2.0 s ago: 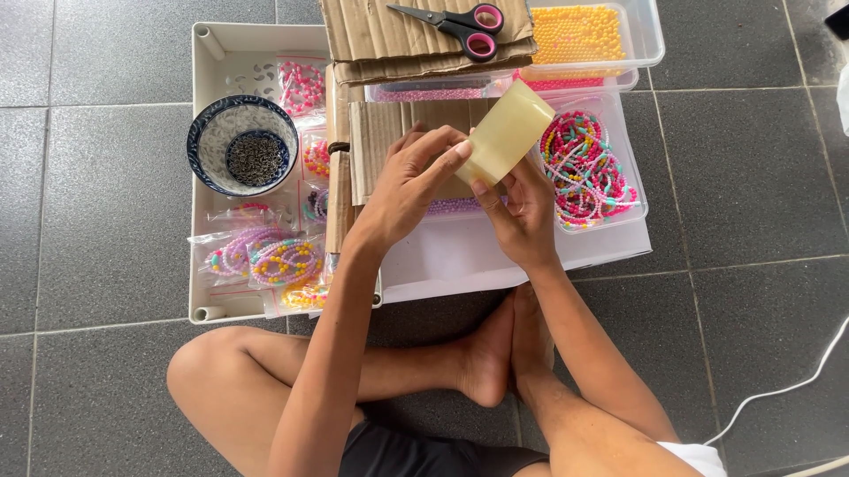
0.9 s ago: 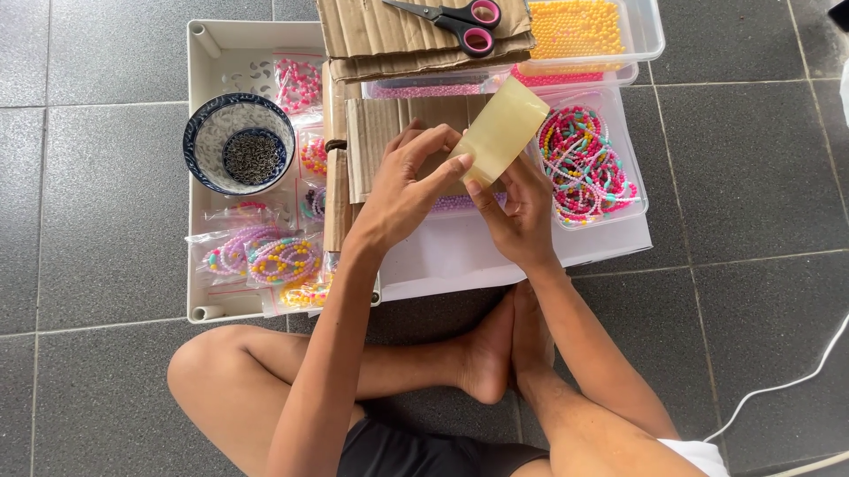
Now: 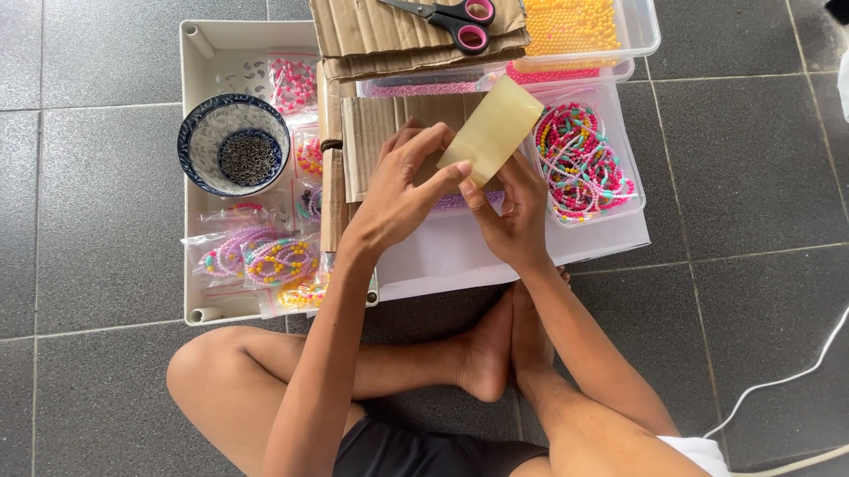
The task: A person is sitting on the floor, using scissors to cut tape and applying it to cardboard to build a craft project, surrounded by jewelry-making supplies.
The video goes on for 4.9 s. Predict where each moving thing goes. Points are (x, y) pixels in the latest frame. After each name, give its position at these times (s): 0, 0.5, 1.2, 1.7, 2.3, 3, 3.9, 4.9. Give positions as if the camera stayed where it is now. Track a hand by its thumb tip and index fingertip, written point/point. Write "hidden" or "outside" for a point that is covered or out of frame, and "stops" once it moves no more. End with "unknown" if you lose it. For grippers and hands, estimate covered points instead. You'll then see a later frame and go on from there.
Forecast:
left hand: (471, 167)/(452, 164) (474, 172)/(449, 166) (472, 171)/(450, 166) (481, 180)/(451, 169) (485, 187)/(448, 170) (480, 166)/(456, 160) (477, 178)/(456, 159) (486, 177)/(458, 167)
right hand: (468, 184)/(477, 135) (466, 188)/(474, 138) (466, 188)/(475, 138) (467, 186)/(475, 137) (465, 190)/(470, 146) (463, 177)/(465, 145) (465, 182)/(468, 151) (469, 184)/(474, 148)

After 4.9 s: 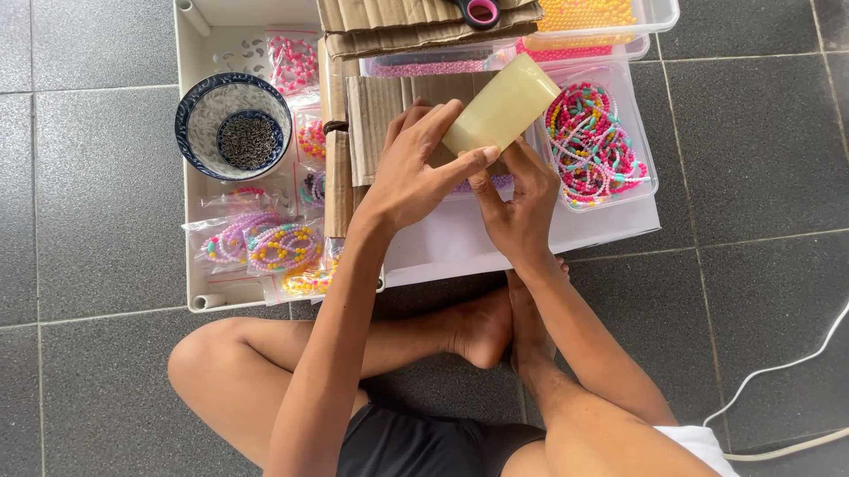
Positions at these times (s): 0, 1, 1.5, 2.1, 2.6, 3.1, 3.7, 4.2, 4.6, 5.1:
roll of clear packing tape: (501, 107) (501, 108) (506, 111) (519, 121) (531, 117) (532, 119) (529, 125) (526, 126) (532, 125) (533, 120)
left hand: (495, 156)/(465, 145) (489, 157)/(463, 148) (481, 183)/(468, 137) (511, 186)/(504, 176) (529, 183)/(519, 176) (530, 188)/(512, 187) (538, 195)/(515, 186) (537, 193)/(513, 185) (541, 193)/(513, 188) (537, 191)/(511, 181)
right hand: (476, 163)/(482, 124) (471, 163)/(477, 125) (476, 165)/(490, 116) (482, 166)/(516, 111) (512, 153)/(521, 131) (533, 130)/(514, 141) (505, 151)/(503, 140) (564, 131)/(527, 168) (524, 149)/(522, 155) (555, 124)/(523, 153)

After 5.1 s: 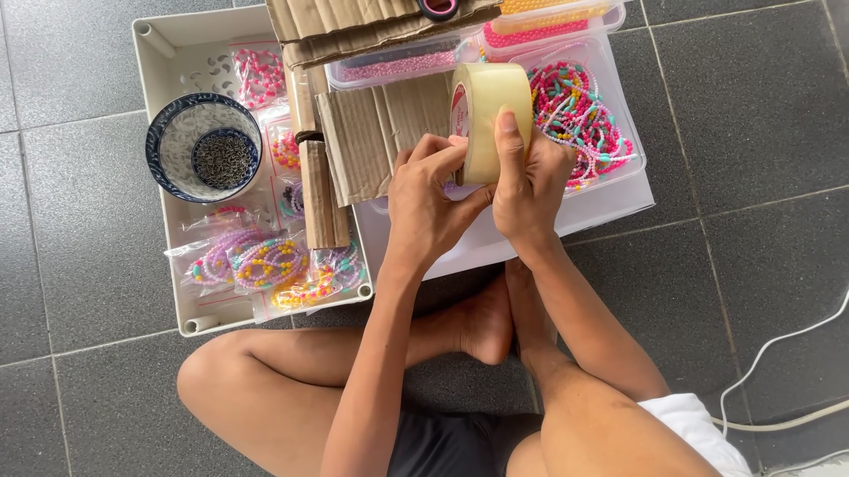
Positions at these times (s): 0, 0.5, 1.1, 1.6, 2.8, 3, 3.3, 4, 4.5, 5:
roll of clear packing tape: (492, 121) (487, 126) (497, 123) (493, 120) (487, 139) (476, 139) (447, 142) (441, 135) (442, 143) (445, 144)
left hand: (505, 193)/(476, 186) (516, 190)/(483, 190) (514, 190)/(483, 183) (523, 190)/(495, 168) (523, 202)/(484, 126) (490, 201)/(477, 117) (457, 199)/(445, 139) (449, 200)/(442, 147) (455, 205)/(451, 119) (463, 197)/(449, 116)
right hand: (512, 123)/(489, 154) (503, 143)/(488, 133) (521, 120)/(500, 139) (512, 132)/(511, 146) (534, 121)/(549, 71) (461, 149)/(477, 80) (456, 134)/(451, 92) (480, 105)/(446, 87) (453, 126)/(465, 122) (460, 109)/(476, 110)

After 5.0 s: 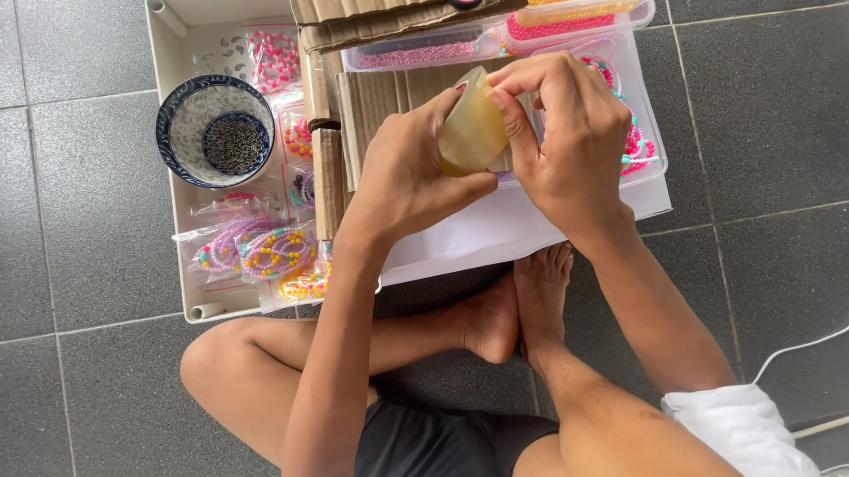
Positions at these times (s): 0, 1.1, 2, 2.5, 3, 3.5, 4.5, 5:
roll of clear packing tape: (472, 126) (481, 127) (434, 133) (423, 128) (442, 123) (440, 134) (479, 107) (483, 111)
strip of clear tape: hidden hidden (512, 91) (537, 87) (528, 54) (519, 58) (524, 36) (524, 24)
left hand: (487, 182)/(477, 97) (486, 193)/(475, 109) (416, 195)/(418, 123) (396, 191)/(397, 127) (441, 195)/(428, 74) (506, 16)/(510, 51) (504, 23)/(493, 13) (502, 23)/(494, 16)
right hand: (491, 89)/(508, 91) (500, 112)/(519, 103) (534, 87)/(541, 75) (581, 63)/(580, 55) (563, 36)/(573, 21) (526, 47)/(532, 18) outside/(546, 3) (561, 29)/outside

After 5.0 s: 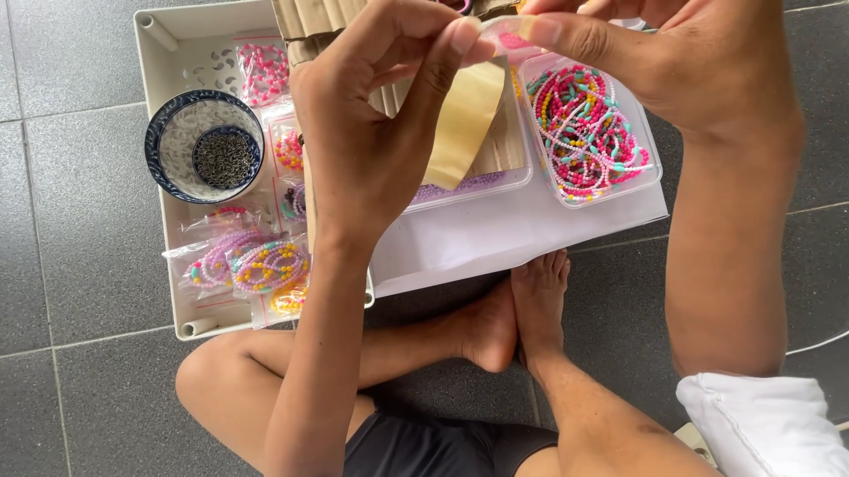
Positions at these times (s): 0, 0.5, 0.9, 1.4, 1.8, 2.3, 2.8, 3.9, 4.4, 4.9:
roll of clear packing tape: (462, 126) (466, 124) (463, 117) (457, 119) (445, 122) stops
black and pink scissors: (456, 4) (456, 4) (456, 4) (456, 4) (456, 4) (456, 4) (456, 4) outside (518, 38) (534, 89)
strip of clear tape: (501, 34) (506, 25) (494, 8) (489, 7) outside outside outside outside outside outside
left hand: (474, 39)/(466, 31) (483, 44)/(473, 38) (461, 25)/(453, 25) (450, 26)/(440, 25) (421, 4)/(418, 10) outside/(411, 2) (424, 0)/(425, 1) outside outside/(426, 2) outside/(425, 5)
right hand: (543, 35)/(562, 1) outside (537, 49)/outside (444, 145)/(446, 46) (437, 158)/(432, 55) (437, 164)/(427, 57) outside (529, 55)/outside (546, 113)/(542, 42) (582, 161)/(559, 75)

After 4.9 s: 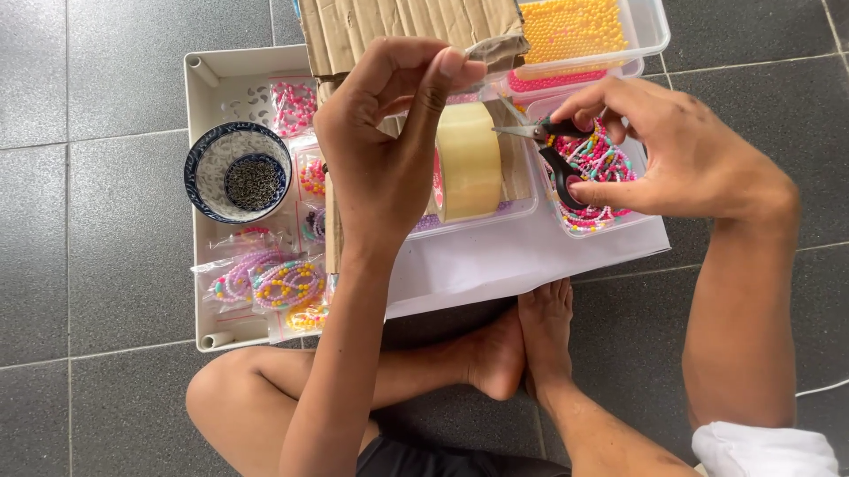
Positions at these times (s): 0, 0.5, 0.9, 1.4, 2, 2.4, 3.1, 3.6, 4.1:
roll of clear packing tape: (467, 162) (467, 162) (467, 162) (466, 170) (466, 174) (466, 175) (469, 175) (466, 178) (449, 210)
black and pink scissors: (544, 135) (531, 150) (524, 148) (528, 148) (529, 158) (529, 161) (510, 162) (510, 163) (508, 145)
strip of clear tape: (491, 56) (494, 61) (494, 74) (495, 84) (492, 89) (491, 92) (493, 97) (491, 100) (349, 91)
left hand: (455, 65)/(455, 68) (454, 75)/(457, 69) (457, 84)/(457, 80) (457, 85)/(460, 72) (452, 84)/(455, 72) (446, 86)/(452, 74) (453, 89)/(455, 71) (453, 91)/(451, 69) (329, 129)/(328, 114)
right hand: (587, 197)/(565, 123) (591, 192)/(564, 122) (591, 179)/(565, 122) (591, 169)/(567, 125) (597, 180)/(562, 134) (597, 183)/(568, 137) (565, 183)/(552, 139) (573, 179)/(551, 140) (489, 201)/(511, 119)

